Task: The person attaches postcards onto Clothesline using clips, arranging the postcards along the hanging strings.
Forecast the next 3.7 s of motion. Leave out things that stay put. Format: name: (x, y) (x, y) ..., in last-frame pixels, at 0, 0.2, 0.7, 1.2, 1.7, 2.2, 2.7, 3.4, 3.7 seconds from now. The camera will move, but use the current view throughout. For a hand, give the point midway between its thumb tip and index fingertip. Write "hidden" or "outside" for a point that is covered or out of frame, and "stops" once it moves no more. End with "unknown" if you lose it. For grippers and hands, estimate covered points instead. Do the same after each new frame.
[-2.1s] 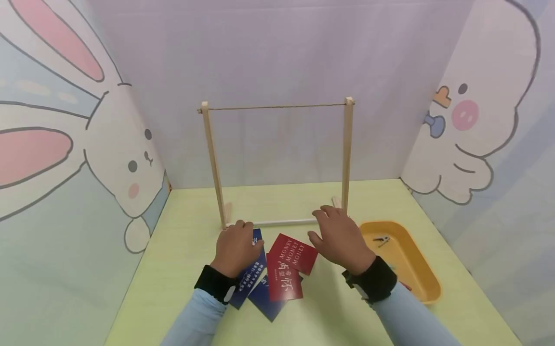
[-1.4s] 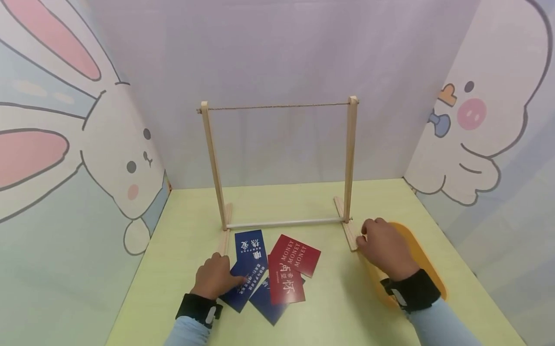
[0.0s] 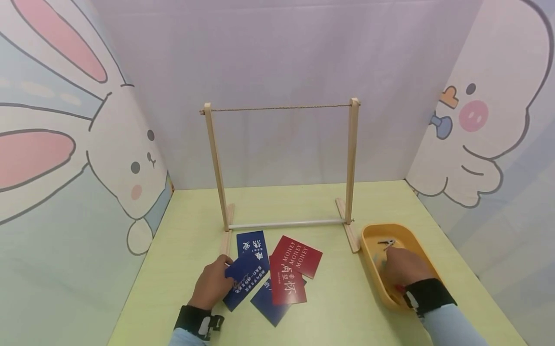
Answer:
navy postcard with two lines of small white text: (245, 281) (242, 276) (235, 250) (243, 223) (241, 189) (238, 163) (237, 151) (235, 147) (235, 146)
turquoise clip: hidden (384, 247) (372, 224) (349, 195) (316, 159) (274, 122) (239, 105) (230, 107) (230, 107)
left hand: (237, 270) (235, 265) (230, 248) (231, 222) (227, 192) (224, 166) (222, 152) (221, 147) (221, 146)

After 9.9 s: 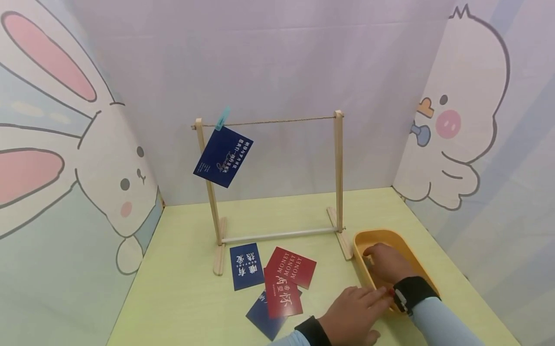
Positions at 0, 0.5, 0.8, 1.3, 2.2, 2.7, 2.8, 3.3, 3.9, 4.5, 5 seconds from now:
turquoise clip: hidden hidden hidden (371, 267) (375, 256) (368, 254) (367, 253) (366, 255) (366, 256) (365, 257) (360, 253)
right hand: (368, 260) (372, 263) (374, 263) (379, 268) (377, 255) (372, 252) (371, 253) (368, 255) (369, 256) (367, 256) (364, 253)

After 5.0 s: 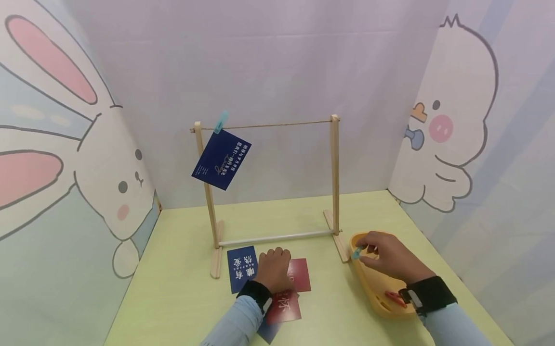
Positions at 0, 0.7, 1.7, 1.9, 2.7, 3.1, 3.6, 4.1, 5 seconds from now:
red MONEY postcard: (290, 274) (286, 262) (273, 237) (269, 231) (262, 212) (258, 201) (254, 190) (250, 179) (246, 164)
turquoise clip: (356, 254) (344, 237) (318, 213) (312, 205) (297, 186) (289, 175) (280, 162) (270, 150) (253, 129)
left hand: (296, 271) (289, 255) (271, 232) (267, 225) (256, 206) (251, 196) (245, 186) (241, 174) (236, 156)
right hand: (360, 254) (349, 238) (326, 216) (320, 209) (305, 188) (298, 178) (288, 165) (277, 150) (261, 127)

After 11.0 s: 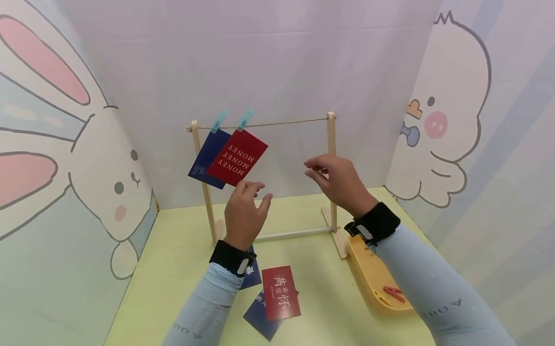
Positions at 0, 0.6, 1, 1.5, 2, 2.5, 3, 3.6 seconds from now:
left hand: (271, 190) (285, 202) (295, 212) (308, 225) (322, 243) (329, 257) (337, 268) (357, 288)
right hand: (309, 171) (321, 183) (331, 191) (344, 203) (359, 219) (370, 231) (380, 245) (385, 265)

